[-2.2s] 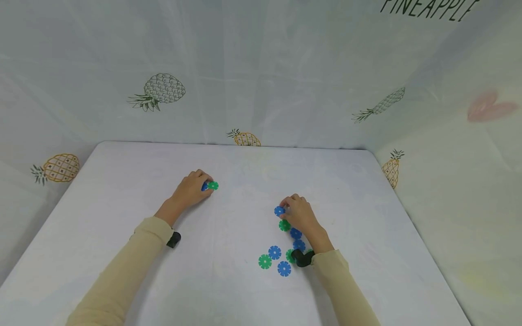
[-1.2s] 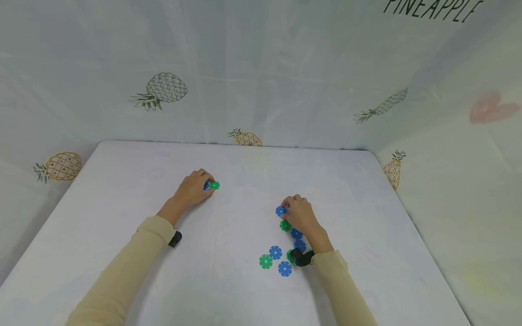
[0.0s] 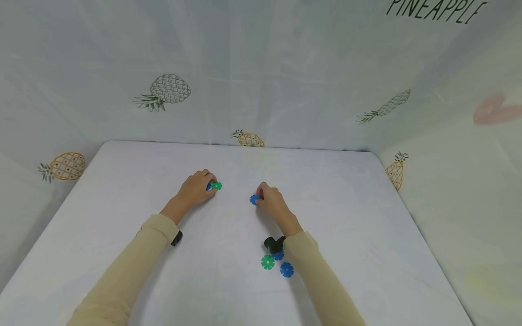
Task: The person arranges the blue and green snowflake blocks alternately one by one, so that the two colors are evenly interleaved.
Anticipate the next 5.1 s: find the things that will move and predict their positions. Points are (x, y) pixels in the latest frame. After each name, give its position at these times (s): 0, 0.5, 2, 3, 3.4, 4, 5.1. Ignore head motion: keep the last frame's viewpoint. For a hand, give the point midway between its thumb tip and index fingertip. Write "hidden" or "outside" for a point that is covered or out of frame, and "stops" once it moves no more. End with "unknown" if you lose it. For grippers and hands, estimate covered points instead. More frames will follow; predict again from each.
blue snowflake block: (254, 199) (239, 193) (228, 188) stops
right hand: (258, 200) (241, 194) (230, 186) (228, 187) (227, 187) (227, 187) (233, 191)

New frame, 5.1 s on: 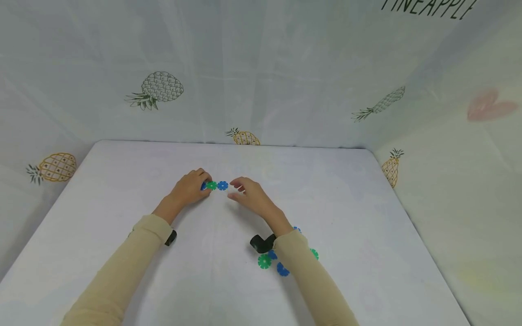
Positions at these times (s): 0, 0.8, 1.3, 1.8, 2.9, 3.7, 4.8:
left hand: (209, 187) (209, 187) (209, 187) (208, 186) (208, 186) (209, 186) (221, 186)
right hand: (229, 190) (260, 212) (280, 217) (286, 225) stops

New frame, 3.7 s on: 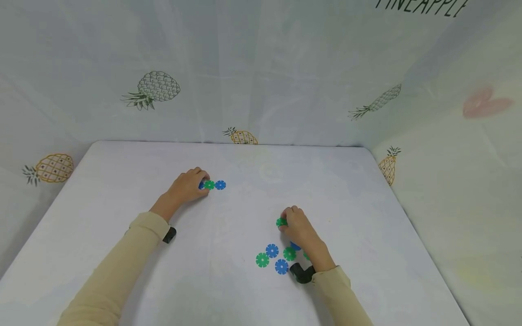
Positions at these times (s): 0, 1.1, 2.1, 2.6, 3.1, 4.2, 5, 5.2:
green snowflake block: (281, 222) (281, 222) (281, 222) (280, 223) (272, 214) (245, 192) (233, 185) (232, 184)
left hand: (206, 186) (219, 185) stops
right hand: (282, 227) (283, 227) (283, 227) (281, 226) (273, 216) (247, 193) (233, 186) (231, 185)

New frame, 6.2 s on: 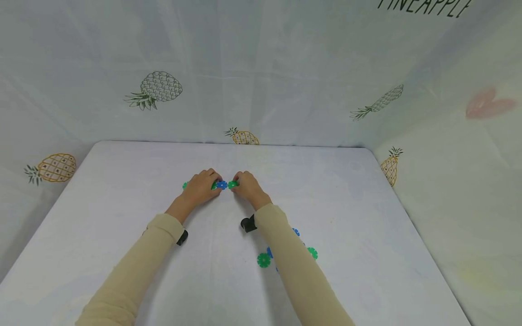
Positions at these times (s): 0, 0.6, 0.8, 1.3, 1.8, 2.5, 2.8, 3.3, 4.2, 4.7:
right hand: (233, 186) (233, 187) (233, 187) (233, 187) (233, 187) (235, 186) (243, 190) (268, 210) (297, 234) (298, 238)

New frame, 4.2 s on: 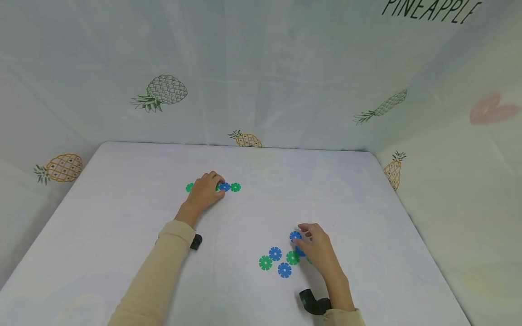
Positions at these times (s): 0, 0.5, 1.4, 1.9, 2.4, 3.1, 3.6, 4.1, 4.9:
left hand: (223, 188) (222, 188) (222, 188) (223, 187) (226, 186) (234, 188) stops

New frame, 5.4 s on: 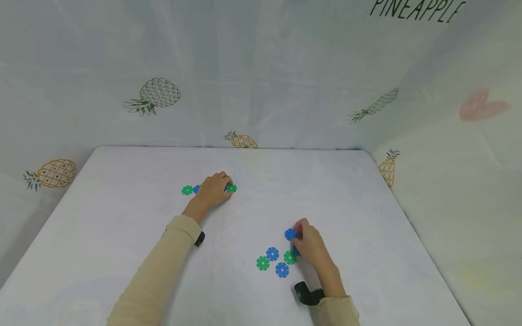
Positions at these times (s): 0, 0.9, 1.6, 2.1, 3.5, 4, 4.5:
blue snowflake block: (290, 235) (277, 214) (262, 200) (253, 193) (243, 187) stops
right hand: (295, 238) (282, 215) (266, 200) (256, 192) (245, 187) stops

